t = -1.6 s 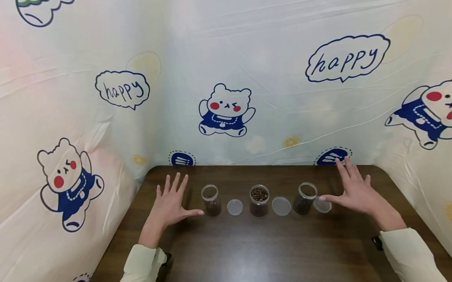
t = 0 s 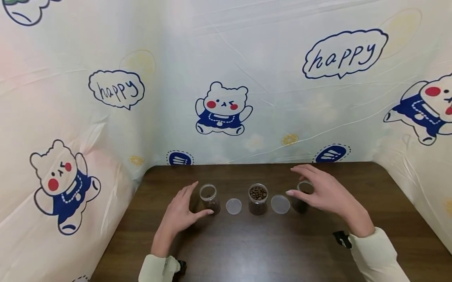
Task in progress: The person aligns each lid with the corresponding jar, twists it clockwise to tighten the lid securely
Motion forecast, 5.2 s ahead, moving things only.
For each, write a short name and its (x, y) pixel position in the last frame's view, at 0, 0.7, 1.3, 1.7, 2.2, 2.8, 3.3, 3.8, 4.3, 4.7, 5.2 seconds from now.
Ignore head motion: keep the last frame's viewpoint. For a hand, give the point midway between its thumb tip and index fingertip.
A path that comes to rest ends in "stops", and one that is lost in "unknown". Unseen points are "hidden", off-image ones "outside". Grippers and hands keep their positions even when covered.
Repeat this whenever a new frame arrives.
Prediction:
left hand: (198, 197) (202, 197) (202, 197) (204, 197) (203, 196) (206, 199) stops
right hand: (283, 182) (255, 189) (235, 194) (222, 203) (217, 208) (217, 209) (222, 211) stops

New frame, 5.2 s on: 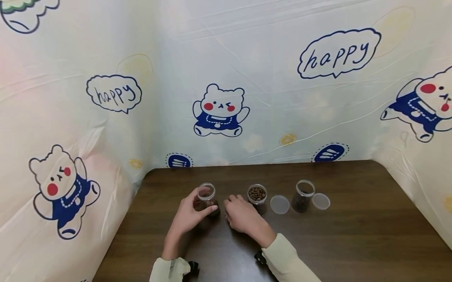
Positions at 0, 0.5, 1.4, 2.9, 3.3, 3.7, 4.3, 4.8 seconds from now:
small clear jar of coffee beans: (208, 199) (211, 201) (229, 212) (261, 231) stops
round translucent plastic lid: hidden (225, 216) (250, 228) (283, 232) (284, 233) (284, 234) (287, 221) (287, 212)
left hand: (207, 199) (210, 201) (229, 213) (261, 233) stops
right hand: (219, 213) (217, 221) (240, 229) (274, 237) (275, 234) (279, 240) (278, 221) (276, 213)

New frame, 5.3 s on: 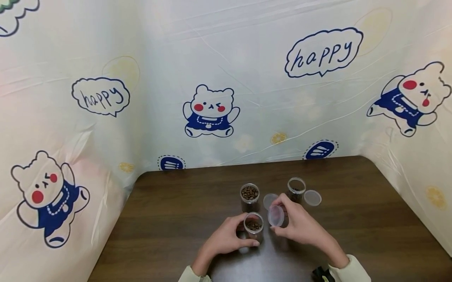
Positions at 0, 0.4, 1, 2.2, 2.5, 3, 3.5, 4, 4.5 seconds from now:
round translucent plastic lid: (276, 215) (272, 217) (256, 220) (254, 221) stops
right hand: (266, 219) (260, 220) (245, 224) stops

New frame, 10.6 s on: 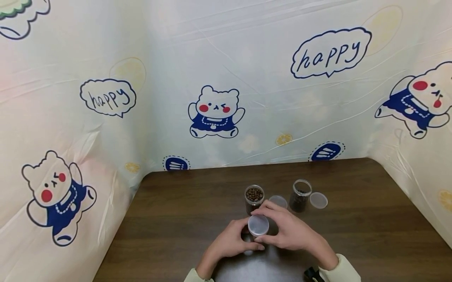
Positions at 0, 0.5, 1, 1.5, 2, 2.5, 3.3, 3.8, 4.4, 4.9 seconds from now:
small clear jar of coffee beans: (258, 234) (258, 235) (258, 235) (259, 235) (259, 235) (257, 233) (234, 217) (217, 206) (205, 203) (206, 204)
round translucent plastic lid: (258, 225) (259, 226) (259, 226) (260, 225) (259, 225) (258, 224) (233, 207) (215, 196) (202, 193) (203, 194)
left hand: (258, 236) (258, 239) (258, 238) (259, 240) (258, 237) (253, 234) (228, 220) (213, 210) (201, 205) (202, 205)
right hand: (247, 228) (247, 229) (249, 232) (247, 231) (249, 231) (248, 230) (224, 211) (210, 200) (197, 195) (197, 195)

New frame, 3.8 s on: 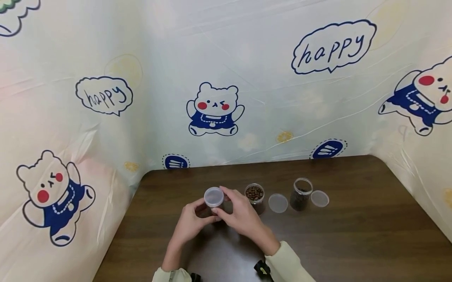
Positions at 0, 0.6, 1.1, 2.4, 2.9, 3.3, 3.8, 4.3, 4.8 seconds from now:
small clear jar of coffee beans: (215, 207) (203, 203) stops
round translucent plastic lid: (213, 197) (200, 193) stops
left hand: (212, 209) (201, 204) (201, 204) (195, 198) (196, 194) (203, 190) (221, 188) (237, 189) (243, 194)
right hand: (209, 199) (196, 194) (197, 194) (200, 193) (204, 193) (218, 188) (232, 187) (245, 189) (254, 196)

